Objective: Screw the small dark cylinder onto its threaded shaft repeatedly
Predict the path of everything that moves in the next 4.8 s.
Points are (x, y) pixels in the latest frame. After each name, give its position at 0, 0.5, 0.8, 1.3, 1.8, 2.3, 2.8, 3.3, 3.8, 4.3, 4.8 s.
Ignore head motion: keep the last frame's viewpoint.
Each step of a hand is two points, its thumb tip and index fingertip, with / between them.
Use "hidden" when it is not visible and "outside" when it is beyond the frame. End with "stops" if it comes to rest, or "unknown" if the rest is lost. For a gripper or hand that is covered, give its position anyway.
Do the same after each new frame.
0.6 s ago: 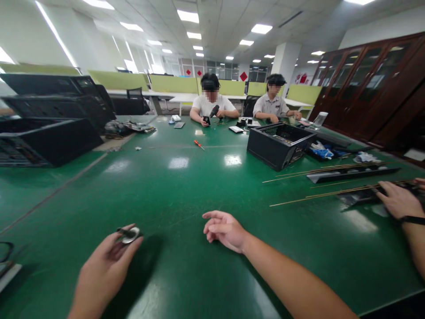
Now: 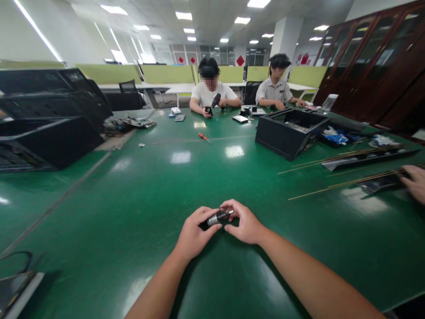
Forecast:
left hand: (220, 224)/(221, 212) (217, 222)/(216, 212) (216, 223)/(216, 212) (217, 222)/(216, 213) (216, 221)/(215, 212) (215, 221)/(214, 212) (216, 221)/(213, 212) (214, 221)/(212, 212) stops
right hand: (227, 228)/(220, 209) (222, 221)/(218, 216) (221, 220)/(218, 217) (221, 219)/(219, 218) (221, 219)/(220, 217) (223, 218)/(221, 217) (223, 218)/(222, 216) (225, 216)/(224, 215) (226, 216)/(225, 214) stops

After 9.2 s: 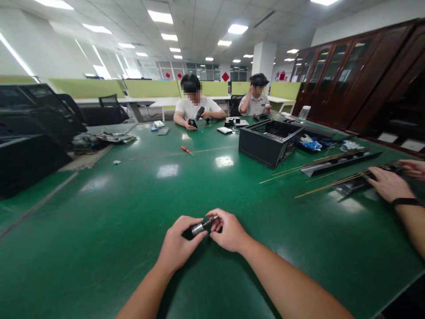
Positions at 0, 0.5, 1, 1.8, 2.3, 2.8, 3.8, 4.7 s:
right hand: (213, 235)/(206, 218) (213, 234)/(209, 218) (214, 234)/(209, 224) (211, 233)/(209, 229) (212, 232)/(211, 229) (213, 232)/(211, 229) (214, 230)/(212, 226) (215, 227)/(213, 224)

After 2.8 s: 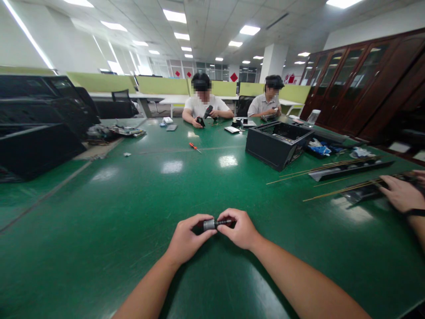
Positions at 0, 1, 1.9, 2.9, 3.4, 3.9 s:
right hand: (219, 228)/(218, 224) (220, 225)/(218, 221) (221, 223)/(220, 220) (222, 222)/(221, 219) (223, 220)/(223, 218) (225, 217)/(224, 216)

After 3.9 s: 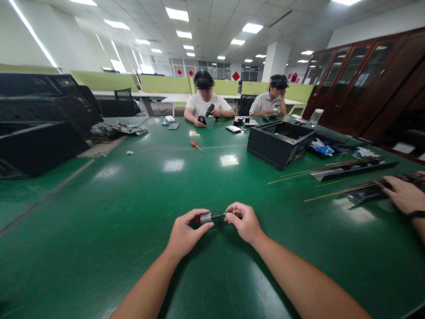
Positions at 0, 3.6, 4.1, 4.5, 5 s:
right hand: (226, 215)/(225, 215) (216, 238)/(216, 230) (215, 238)/(214, 231) (217, 231)/(215, 209) (225, 226)/(220, 203)

